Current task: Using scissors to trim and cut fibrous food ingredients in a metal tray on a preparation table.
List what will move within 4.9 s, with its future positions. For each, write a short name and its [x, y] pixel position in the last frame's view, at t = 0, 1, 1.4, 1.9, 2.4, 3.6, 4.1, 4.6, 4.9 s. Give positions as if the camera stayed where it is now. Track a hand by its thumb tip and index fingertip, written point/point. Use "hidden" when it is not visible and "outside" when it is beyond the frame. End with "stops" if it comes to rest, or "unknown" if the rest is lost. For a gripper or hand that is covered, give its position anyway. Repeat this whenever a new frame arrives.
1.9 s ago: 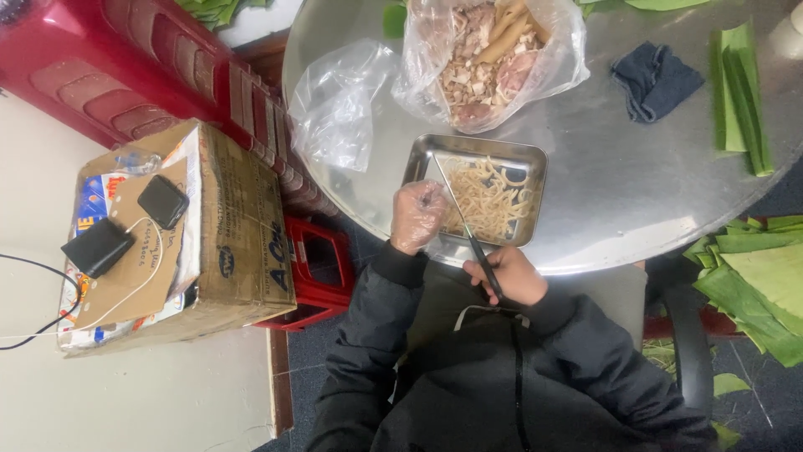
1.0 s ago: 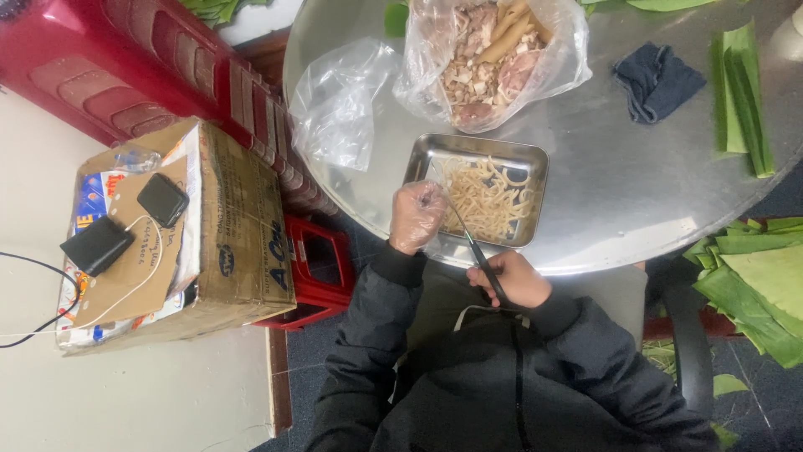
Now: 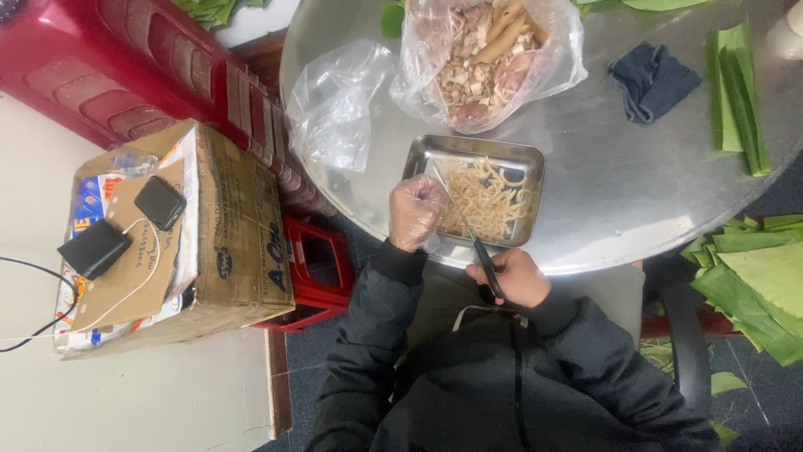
black-handled scissors: [476, 240] [474, 241] [475, 241] [475, 240] [477, 241] [568, 237] [568, 239] stops
left hand: [443, 190]/[444, 194] [442, 189]/[444, 198] [444, 191]/[445, 200] [445, 185]/[448, 187] [451, 185]/[447, 187] [482, 177]/[485, 163] [461, 176]/[470, 167] [476, 223]/[492, 216] [474, 192]/[489, 185]
right hand: [464, 271]/[481, 288] [461, 274]/[487, 293] [464, 276]/[482, 290] [464, 271]/[478, 289] [467, 272]/[481, 291] [550, 269]/[551, 285] stops

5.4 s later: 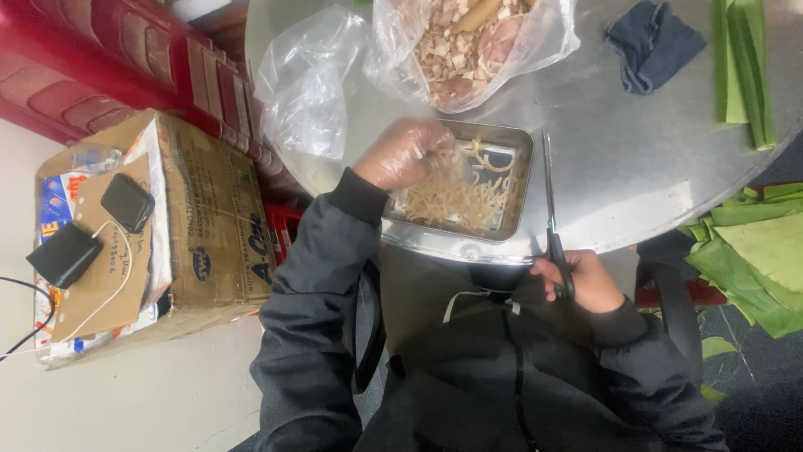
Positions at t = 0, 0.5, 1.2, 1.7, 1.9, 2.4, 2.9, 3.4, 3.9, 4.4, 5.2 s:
black-handled scissors: [552, 229] [548, 232] [555, 233] [566, 234] [565, 235] [565, 240] [568, 240] [578, 236] [586, 228] [581, 220] [579, 219]
bunch of thin pork skin strips: [454, 192] [458, 192] [457, 186] [455, 184] [465, 197] [473, 193] [467, 188] [456, 186] stops
clear plastic bag of meat: [470, 40] [470, 40] [470, 40] [470, 40] [470, 40] [470, 40] [470, 40] [470, 40] [470, 40] [475, 15] [474, 5]
left hand: [449, 159]/[455, 150] [430, 214]/[436, 175] [432, 155]/[457, 143] [440, 162]/[450, 157] [465, 173]/[465, 174] [462, 171]/[459, 162] [464, 170]/[462, 146] [448, 82]/[447, 78] [440, 64]/[430, 59] [407, 68]/[428, 41] [402, 48]/[399, 46]
right hand: [535, 262]/[539, 278] [534, 264]/[536, 280] [541, 264]/[540, 278] [547, 266]/[550, 280] [546, 267]/[550, 281] [546, 270]/[550, 284] [549, 269]/[552, 285] [559, 263]/[560, 278] [569, 260]/[566, 273] [565, 253]/[563, 264] [564, 254]/[562, 260]

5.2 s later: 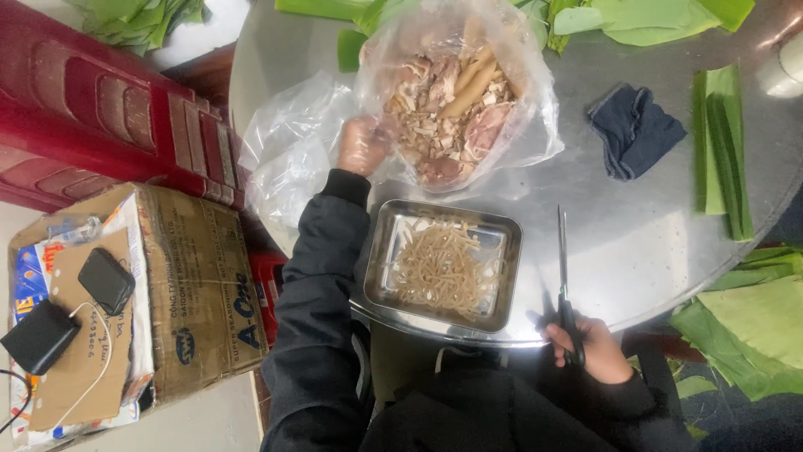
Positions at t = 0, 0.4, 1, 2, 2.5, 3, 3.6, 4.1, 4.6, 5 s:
black-handled scissors: [563, 295] [562, 295] [563, 297] [566, 302] [550, 307] [565, 314] [560, 307] [564, 319] stops
bunch of thin pork skin strips: [440, 264] [440, 264] [440, 264] [440, 264] [450, 268] [442, 278] [448, 268] [422, 277] [428, 275] [425, 287]
left hand: [384, 126]/[382, 127] [412, 125]/[416, 135] [395, 149]/[406, 140] [423, 170]/[426, 163] [441, 283]/[440, 275] [431, 251]/[434, 245] [470, 313]/[480, 268] [394, 259]/[438, 227] [433, 258]/[442, 222] [430, 291]/[444, 236]
right hand: [548, 332]/[547, 335] [547, 332]/[544, 330] [548, 333]/[544, 333] [545, 337]/[558, 356] [532, 344]/[544, 363] [551, 354]/[544, 356] [546, 345]/[540, 350] [549, 355]/[543, 360] [544, 353]/[546, 366] [541, 353]/[545, 366]

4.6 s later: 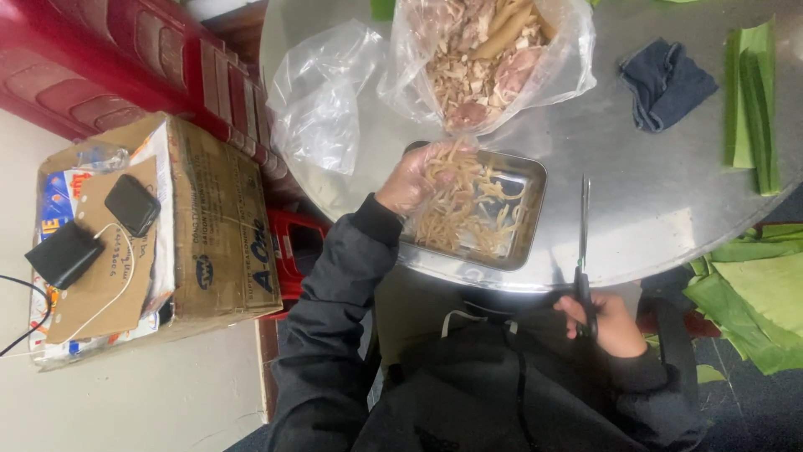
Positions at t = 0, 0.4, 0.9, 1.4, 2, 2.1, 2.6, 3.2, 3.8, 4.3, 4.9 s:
black-handled scissors: [581, 270] [579, 268] [579, 268] [581, 268] [580, 271] [582, 274] [595, 267] [586, 256] [582, 247] [578, 247] [583, 217]
bunch of thin pork skin strips: [457, 192] [456, 191] [457, 195] [463, 202] stops
pinkish chunk of cooked pork: hidden hidden hidden hidden hidden hidden [470, 12] [447, 36] [461, 110] [471, 156] [447, 26]
left hand: [462, 177]/[472, 145] [461, 197]/[475, 151] [463, 208]/[478, 167] [477, 202]/[478, 166] [484, 91]/[494, 83] [495, 58]/[536, 3] [485, 18]/outside [446, 38]/[443, 3] [460, 125]/[459, 78] [462, 177]/[454, 118] [437, 3]/outside
right hand: [559, 298]/[560, 314] [557, 297]/[559, 313] [557, 296]/[561, 316] [558, 298]/[562, 318] [559, 301]/[562, 318] [564, 306]/[560, 316] [577, 298]/[570, 305] [567, 287]/[563, 291] [565, 282]/[565, 294] [560, 282]/[562, 295] [565, 255]/[562, 268]

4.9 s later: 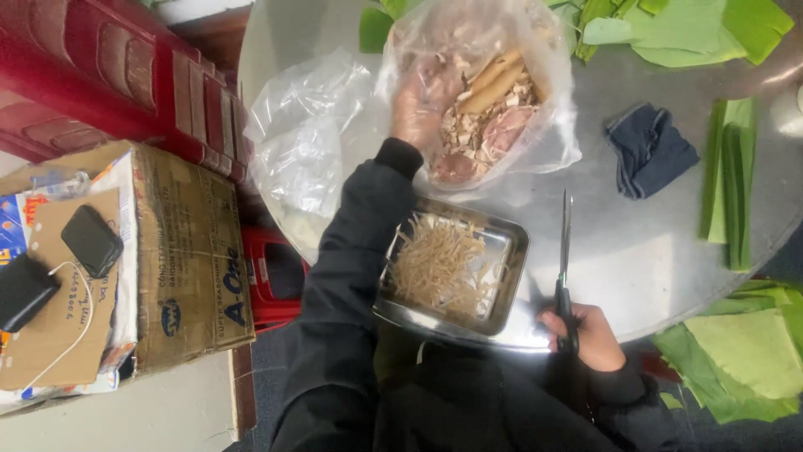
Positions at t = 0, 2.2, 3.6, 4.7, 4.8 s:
black-handled scissors: [563, 280] [555, 300] [476, 341] [465, 343] [468, 341]
pinkish chunk of cooked pork: [437, 83] [447, 135] stops
flat tan sheet of pork skin: hidden [467, 208] [439, 314] [452, 301] [450, 298]
left hand: [427, 65]/[429, 50] [458, 228]/[457, 225] [439, 291]/[420, 276] [432, 297]/[444, 315] [431, 293]/[444, 314]
right hand: [544, 319]/[540, 329] [541, 344]/[529, 346] [466, 391]/[476, 384] [450, 383]/[457, 388] [452, 379]/[461, 392]

